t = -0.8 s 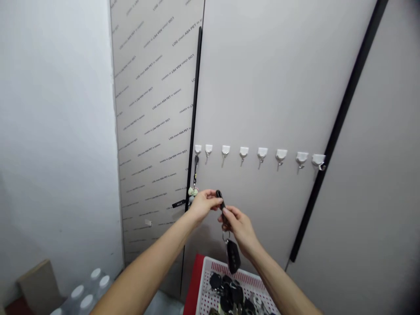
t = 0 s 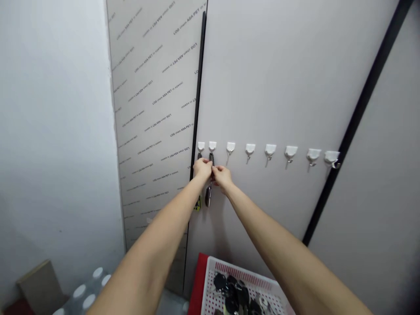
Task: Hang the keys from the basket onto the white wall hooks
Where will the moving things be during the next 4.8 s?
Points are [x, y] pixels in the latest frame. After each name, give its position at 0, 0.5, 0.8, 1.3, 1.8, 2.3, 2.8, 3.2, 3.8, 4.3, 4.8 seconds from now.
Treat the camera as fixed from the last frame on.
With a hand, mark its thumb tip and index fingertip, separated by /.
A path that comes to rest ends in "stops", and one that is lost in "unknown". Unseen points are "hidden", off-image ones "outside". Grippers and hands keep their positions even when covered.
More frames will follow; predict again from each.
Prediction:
small bunch of black-headed keys: [220, 283] [220, 283] [234, 288] [238, 293] [239, 281] [232, 202] [230, 157] [229, 167] stops
fanned key bunch with silver clip: hidden hidden hidden hidden hidden hidden hidden hidden [243, 304] [241, 301] [235, 295]
left hand: [211, 162]/[210, 162] [216, 231]/[218, 228] [230, 286]/[234, 278] [228, 278]/[232, 272] [236, 265]/[239, 258] [234, 201]/[231, 196] [227, 158]/[225, 157] [223, 174]/[220, 171] [231, 292]/[236, 287] [231, 286]/[233, 287] [230, 280]/[232, 283]
right hand: [211, 167]/[211, 169] [232, 245]/[228, 243] [244, 292]/[239, 286] [254, 302]/[246, 296] [244, 272]/[240, 274] [236, 193]/[237, 198] [233, 152]/[232, 154] [238, 166]/[235, 165] [252, 301]/[246, 295] [247, 297]/[248, 304] [237, 290]/[229, 286]

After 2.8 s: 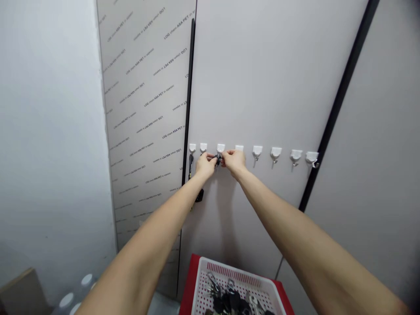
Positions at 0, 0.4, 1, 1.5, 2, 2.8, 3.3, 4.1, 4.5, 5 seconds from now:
small bunch of black-headed keys: [219, 159] [218, 168] stops
fanned key bunch with silver clip: hidden hidden [231, 302] [228, 299] [222, 294] [221, 284] [228, 280] [226, 281] [232, 270] [232, 184]
left hand: [215, 160]/[214, 159] [212, 176]/[210, 173] [219, 291]/[225, 285] [220, 285]/[222, 286] [218, 279]/[221, 282] [215, 269]/[215, 272] [226, 261]/[226, 264] [218, 264]/[222, 263] [233, 247]/[233, 245] [231, 183]/[229, 179]
right hand: [221, 154]/[221, 156] [226, 167]/[224, 167] [239, 298]/[234, 293] [235, 294]/[236, 301] [225, 288]/[218, 285] [240, 276]/[239, 268] [232, 279]/[227, 265] [234, 274]/[229, 271] [233, 252]/[231, 250] [235, 165]/[238, 163]

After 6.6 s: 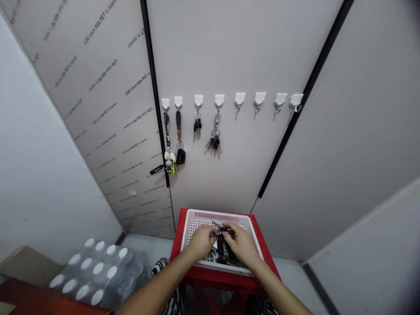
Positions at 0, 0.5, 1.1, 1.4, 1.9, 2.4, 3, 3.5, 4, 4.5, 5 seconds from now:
key bunch with silver clip and round blue tag: [222, 232] [218, 234] [218, 237] [220, 231] [216, 230] [222, 230] [225, 179] [231, 130] [232, 134] stops
left hand: [213, 239]/[218, 236] [210, 225]/[213, 225] [213, 230]/[216, 229] [219, 233]/[221, 225] [217, 230]/[218, 230] [219, 232]/[223, 236] [228, 185]/[228, 180] [229, 139]/[226, 128] [220, 159]/[219, 146] [213, 243]/[218, 233] [213, 238]/[213, 237]
right hand: [225, 233]/[221, 225] [222, 243]/[216, 230] [214, 240]/[214, 244] [218, 228]/[214, 228] [217, 230]/[215, 224] [225, 221]/[223, 224] [228, 171]/[229, 170] [233, 113]/[242, 110] unknown

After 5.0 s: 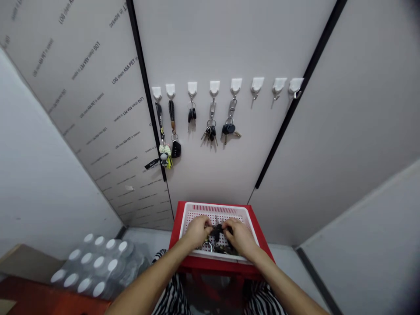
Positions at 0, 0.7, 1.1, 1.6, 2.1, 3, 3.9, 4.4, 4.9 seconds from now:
bunch of dark-headed keys on ring: [217, 231] [213, 223] [214, 224] [217, 222] [216, 222] [255, 115] [251, 112] stops
key bunch with dark round fobs: hidden hidden hidden hidden hidden hidden [240, 237] [231, 237] [229, 233]
left hand: [210, 229]/[211, 228] [210, 218]/[208, 219] [214, 229]/[212, 214] [217, 227]/[220, 219] [215, 219]/[219, 221] [257, 110]/[255, 115] [239, 163]/[237, 156] [227, 234]/[230, 230] [225, 225]/[226, 219]
right hand: [227, 230]/[222, 230] [217, 228]/[216, 225] [219, 223]/[218, 227] [220, 213]/[221, 219] [220, 218]/[216, 217] [262, 113]/[256, 112] [258, 151]/[253, 146] [235, 238]/[228, 231] [231, 226]/[225, 224]

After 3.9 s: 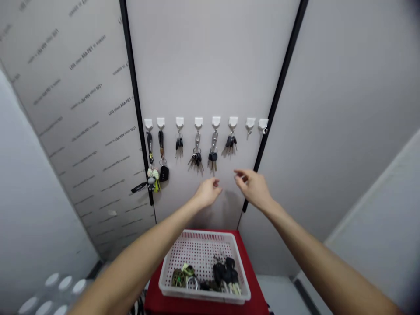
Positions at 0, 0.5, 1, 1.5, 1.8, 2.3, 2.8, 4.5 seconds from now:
key bunch with dark round fobs: [221, 271] [215, 271] [213, 266] [206, 258] [204, 257] [210, 253] [214, 251] [247, 147]
left hand: [221, 189]/[219, 182] [211, 267]/[215, 262] [209, 256]/[211, 248] [207, 247]/[204, 241] [207, 248]/[204, 242] [206, 246]/[207, 241] [210, 250]/[212, 243] [220, 203]/[225, 194]
right hand: [236, 179]/[233, 174] [220, 272]/[213, 263] [216, 257]/[210, 255] [211, 255]/[205, 249] [209, 254]/[208, 256] [212, 253]/[212, 255] [216, 239]/[215, 240] unknown

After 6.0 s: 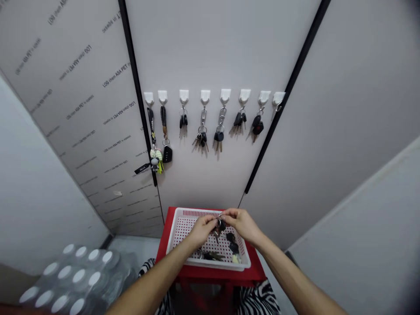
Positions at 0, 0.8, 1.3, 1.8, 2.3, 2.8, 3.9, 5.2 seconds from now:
black keys on large silver ring: [219, 225] [267, 147] [285, 114] [274, 123] [274, 123] [274, 123] [274, 123] [270, 106]
left hand: [220, 220]/[221, 227] [262, 154]/[265, 148] [275, 130]/[278, 119] [252, 165]/[253, 155] [210, 225]/[209, 220] [210, 226]/[212, 211] [212, 158]/[209, 148] [263, 107]/[265, 110]
right hand: [221, 216]/[220, 219] [275, 135]/[272, 138] [290, 102]/[286, 105] [283, 124]/[277, 126] [225, 219]/[219, 221] [220, 224]/[213, 207] [271, 136]/[276, 130] [287, 91]/[284, 99]

